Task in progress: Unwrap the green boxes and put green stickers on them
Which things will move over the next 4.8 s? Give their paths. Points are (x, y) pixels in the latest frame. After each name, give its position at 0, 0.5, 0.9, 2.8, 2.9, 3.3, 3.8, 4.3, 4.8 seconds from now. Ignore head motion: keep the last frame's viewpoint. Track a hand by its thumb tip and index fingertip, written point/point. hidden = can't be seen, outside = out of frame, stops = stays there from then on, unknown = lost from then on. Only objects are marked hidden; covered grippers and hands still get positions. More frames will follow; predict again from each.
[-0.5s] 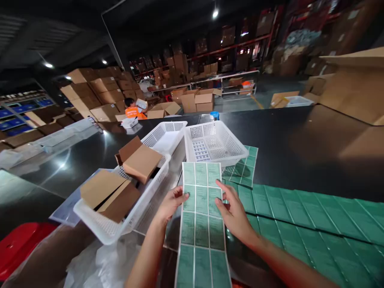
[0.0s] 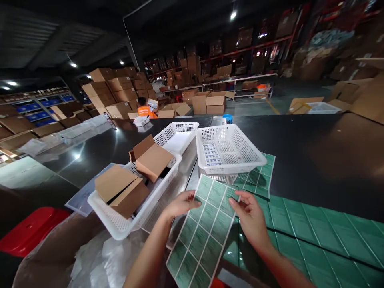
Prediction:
sheet of green stickers: (203, 232) (208, 231) (218, 227) hidden hidden (212, 221) (214, 228) (216, 223) (216, 225)
left hand: (206, 205)/(204, 200) (212, 186)/(209, 187) (218, 184)/(214, 182) unknown
right hand: (229, 198)/(234, 194) (233, 198)/(237, 193) (244, 197)/(247, 190) (239, 243)/(238, 220) (244, 233)/(242, 210) (241, 206)/(243, 201) (241, 205)/(242, 203) (240, 205)/(239, 200) (242, 207)/(239, 208)

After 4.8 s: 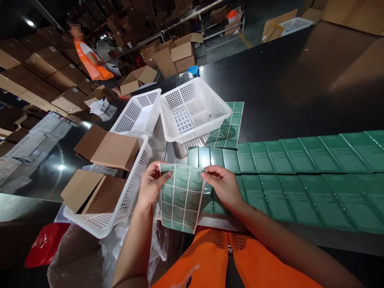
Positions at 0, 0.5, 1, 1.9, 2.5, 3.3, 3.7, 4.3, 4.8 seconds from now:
sheet of green stickers: (181, 197) (183, 198) (183, 201) (185, 204) (183, 202) (182, 202) (165, 205) (174, 232) (178, 234)
green sticker: hidden hidden hidden hidden hidden (179, 187) (155, 183) (163, 188) (170, 185)
left hand: (172, 172)/(166, 167) (173, 171)/(167, 167) (174, 171)/(169, 168) (178, 171)/(173, 169) (178, 170)/(173, 169) (176, 172)/(173, 173) (155, 183)/(155, 186) (184, 200)/(183, 208) (187, 198)/(186, 211)
right hand: (201, 172)/(204, 171) (202, 170)/(204, 169) (204, 170)/(206, 166) (207, 171)/(211, 173) (208, 170)/(214, 161) (206, 190)/(201, 193) (211, 195)/(212, 197) (187, 182)/(191, 181) (191, 181)/(193, 182)

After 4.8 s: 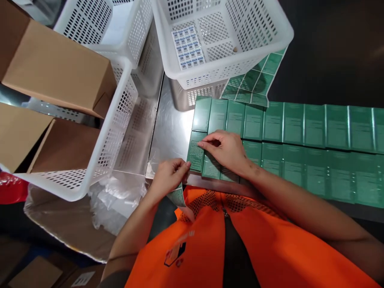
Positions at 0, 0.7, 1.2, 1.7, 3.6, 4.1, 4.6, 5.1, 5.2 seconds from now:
sheet of green stickers: (179, 198) (182, 197) (181, 199) (171, 185) (182, 172) (199, 196) (205, 201) (200, 200) (201, 200)
green sticker: (195, 156) (195, 156) (199, 148) stops
green sticker: hidden hidden hidden hidden (190, 198) (242, 161) (218, 159) (212, 160) (212, 160)
left hand: (191, 162)/(187, 174) (191, 163)/(184, 176) (194, 165)/(180, 176) (120, 132)/(139, 147) (168, 138)/(163, 141) (212, 167)/(208, 172) (211, 172)/(205, 183) (208, 171)/(202, 184) (208, 171)/(201, 183)
right hand: (198, 143)/(200, 144) (198, 143)/(201, 145) (202, 141)/(207, 133) unknown

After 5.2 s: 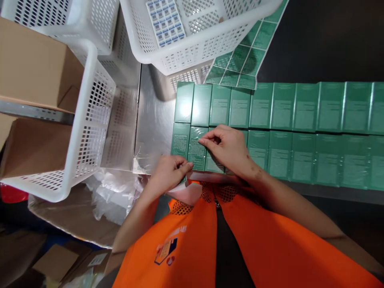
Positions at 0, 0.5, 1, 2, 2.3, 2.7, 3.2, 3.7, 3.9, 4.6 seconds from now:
sheet of green stickers: (185, 192) (185, 192) (158, 156) (172, 169) (166, 165) (163, 161) (163, 146) (163, 163) (165, 158) (177, 156)
green sticker: hidden hidden hidden (166, 151) (165, 153) (164, 147) (157, 163) (190, 104) (185, 103) (184, 108)
left hand: (192, 163)/(186, 176) (185, 161)/(178, 174) unknown
right hand: (200, 139)/(201, 142) (203, 140)/(210, 129) (179, 167)/(184, 133) (181, 143)/(172, 147) (173, 159)/(171, 161) (174, 151)/(171, 153) (169, 167)/(171, 174) (194, 85)/(197, 87) (188, 85)/(191, 87) (185, 90)/(190, 94)

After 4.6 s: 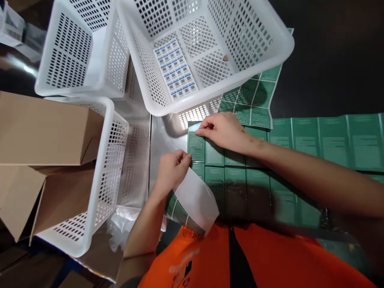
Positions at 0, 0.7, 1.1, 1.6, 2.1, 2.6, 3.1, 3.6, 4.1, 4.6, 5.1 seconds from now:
sheet of green stickers: (193, 204) (180, 197) (184, 207) (194, 219) (200, 221) (194, 220) (189, 219) (197, 212) (196, 212) (198, 213) (203, 225)
green sticker: hidden hidden hidden hidden (224, 201) (267, 192) (216, 151) (214, 150) (214, 149) stops
left hand: (190, 155)/(187, 165) (152, 146)/(157, 158) (111, 155)/(137, 141) (169, 201)/(155, 170) (175, 191)/(167, 182) unknown
right hand: (195, 131)/(201, 134) (197, 161)/(201, 138) (206, 200)/(208, 169) (221, 193)/(217, 188) (231, 189)/(234, 189) (289, 207)/(288, 201) (219, 138)/(220, 138) (215, 135)/(220, 138) (216, 137)/(222, 130) (207, 183)/(208, 165) (219, 209)/(213, 208)

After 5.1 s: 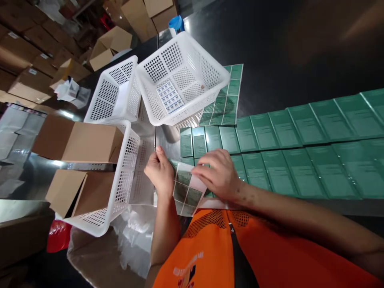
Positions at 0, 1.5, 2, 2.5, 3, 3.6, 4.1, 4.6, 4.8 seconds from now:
sheet of green stickers: (188, 189) (205, 236) (208, 238) (207, 237) (191, 204) (186, 194) (188, 181) (197, 189) (201, 193)
green sticker: hidden hidden hidden hidden hidden (180, 170) (196, 214) (218, 137) (214, 141)
left hand: (158, 147)/(164, 163) (215, 191)/(208, 201) (216, 191)/(210, 201) (215, 190)/(205, 201) (172, 158)/(173, 176) (173, 151)/(180, 156) (176, 154)/(175, 146) unknown
right hand: (196, 174)/(194, 176) (220, 168)/(224, 169) (220, 168)/(224, 170) (221, 168)/(221, 158) (213, 160)/(216, 153) (192, 166)/(187, 170) (209, 208)/(209, 216) (217, 128)/(223, 127) (213, 131)/(218, 130)

